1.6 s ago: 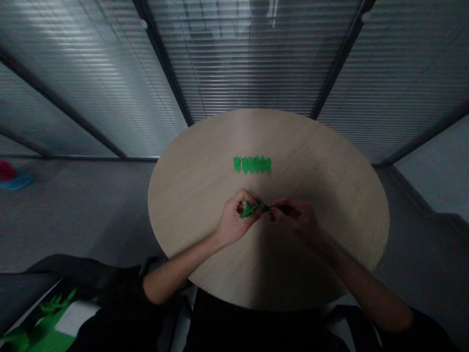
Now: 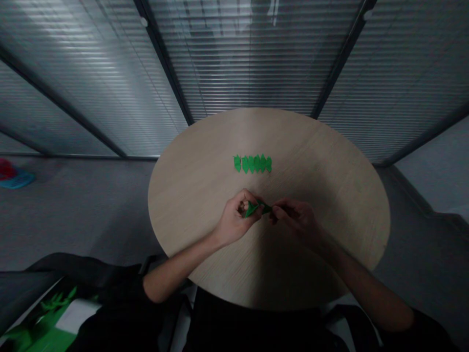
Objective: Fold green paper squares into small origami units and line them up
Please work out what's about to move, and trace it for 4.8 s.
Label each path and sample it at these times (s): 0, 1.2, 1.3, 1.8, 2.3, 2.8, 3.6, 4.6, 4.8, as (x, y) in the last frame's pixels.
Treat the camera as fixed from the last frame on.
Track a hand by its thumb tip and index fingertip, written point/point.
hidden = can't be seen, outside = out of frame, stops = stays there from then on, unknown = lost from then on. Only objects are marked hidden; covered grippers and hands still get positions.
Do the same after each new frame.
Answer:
folded green paper: (256, 208) (256, 210) (256, 210) (257, 210) (260, 211) (263, 212) (266, 214) (263, 202) (265, 206)
left hand: (264, 208)/(254, 211) (264, 212)/(256, 212) (264, 211)/(256, 212) (266, 215)/(261, 208) (266, 220)/(265, 199) (264, 219)/(274, 197) (262, 224)/(277, 195) (255, 199)/(256, 202) (262, 200)/(257, 206)
right hand: (271, 209)/(270, 216) (269, 211)/(270, 220) (269, 211)/(270, 221) (267, 213)/(269, 222) (269, 211)/(266, 217) (267, 212)/(265, 216) (268, 213)/(268, 217) (278, 201)/(269, 211) (270, 211)/(269, 196)

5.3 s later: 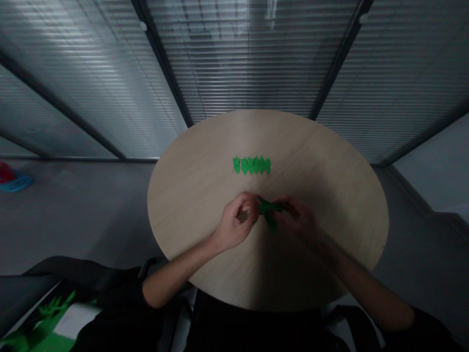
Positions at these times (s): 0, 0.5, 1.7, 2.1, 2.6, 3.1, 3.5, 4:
folded green paper: (269, 210) (270, 212) (269, 217) (270, 217) stops
right hand: (269, 212)/(271, 207) (269, 212)/(271, 208) (271, 210)/(272, 211) (272, 211)/(275, 213) (275, 210)/(276, 213) (272, 212)/(275, 212) (267, 213)/(269, 215) (268, 211)/(272, 218)

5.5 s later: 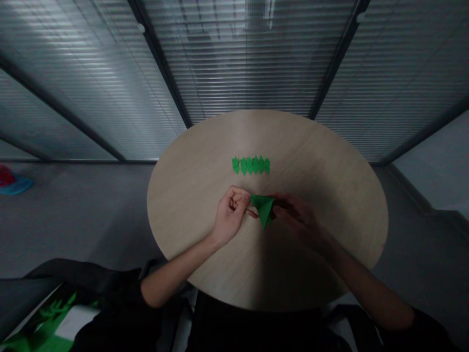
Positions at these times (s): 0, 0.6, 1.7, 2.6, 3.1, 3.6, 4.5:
folded green paper: (263, 207) (263, 205) (264, 207) (269, 220) (271, 221) (273, 215) (266, 204)
left hand: (254, 193)/(248, 200) (250, 192)/(244, 200) (262, 204)/(259, 210) (266, 211)/(260, 227) (269, 213)/(259, 230) (265, 209)/(259, 229) (260, 212)/(262, 205)
right hand: (273, 207)/(265, 200) (268, 213)/(267, 194) (268, 210)/(266, 200) (267, 209)/(270, 218) (270, 207)/(272, 218) (271, 202)/(271, 212) (271, 211)/(269, 202)

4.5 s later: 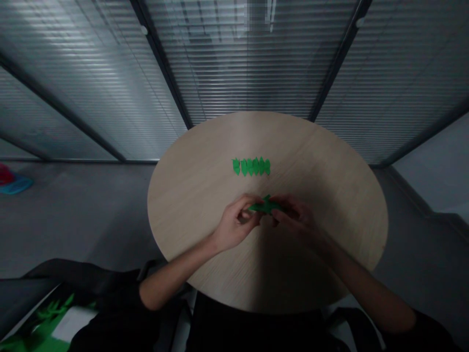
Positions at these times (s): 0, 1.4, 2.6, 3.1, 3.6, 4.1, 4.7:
folded green paper: (267, 205) (274, 207) stops
left hand: (260, 213)/(263, 206) (262, 214)/(260, 214) (260, 212)/(254, 213) (264, 212)/(254, 209) (262, 210)/(254, 211) (264, 215)/(255, 214) (263, 213)/(254, 215)
right hand: (271, 212)/(269, 204) (273, 212)/(272, 209) (274, 210)/(275, 210) (276, 211)/(278, 210) stops

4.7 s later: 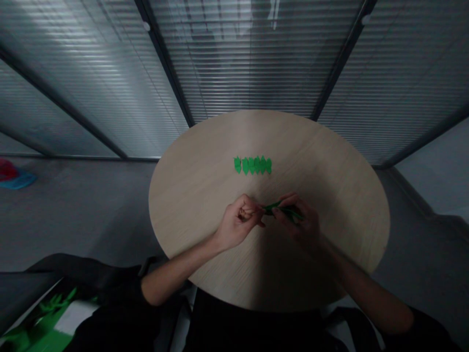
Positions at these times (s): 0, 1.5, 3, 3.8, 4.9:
left hand: (263, 212)/(255, 214) (267, 212)/(264, 214) (266, 210)/(264, 213) (264, 210)/(262, 214) (266, 211)/(266, 211)
right hand: (274, 210)/(280, 210) (274, 205)/(280, 211) (276, 206)/(285, 205) (273, 207)/(269, 204) (272, 206)/(272, 211)

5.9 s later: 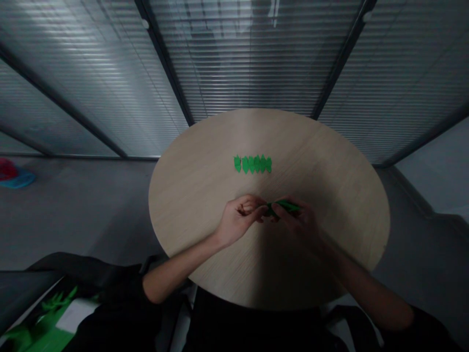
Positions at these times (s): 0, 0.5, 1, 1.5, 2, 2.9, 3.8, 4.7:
folded green paper: (282, 206) (281, 206) (282, 205) (283, 204) (282, 206) (282, 207) (281, 207) (268, 203)
left hand: (269, 209)/(265, 208) (267, 207)/(266, 213) (265, 206)/(265, 210) (266, 210)/(264, 210) (266, 206)/(264, 212) (268, 205)/(264, 214) (266, 209)/(262, 217) (260, 204)/(256, 213)
right hand: (272, 204)/(272, 209) (272, 204)/(274, 210) (274, 202)/(276, 209) (276, 202)/(277, 208) (275, 204)/(277, 209) (272, 205)/(273, 210) (272, 204)/(271, 213) (268, 210)/(272, 196)

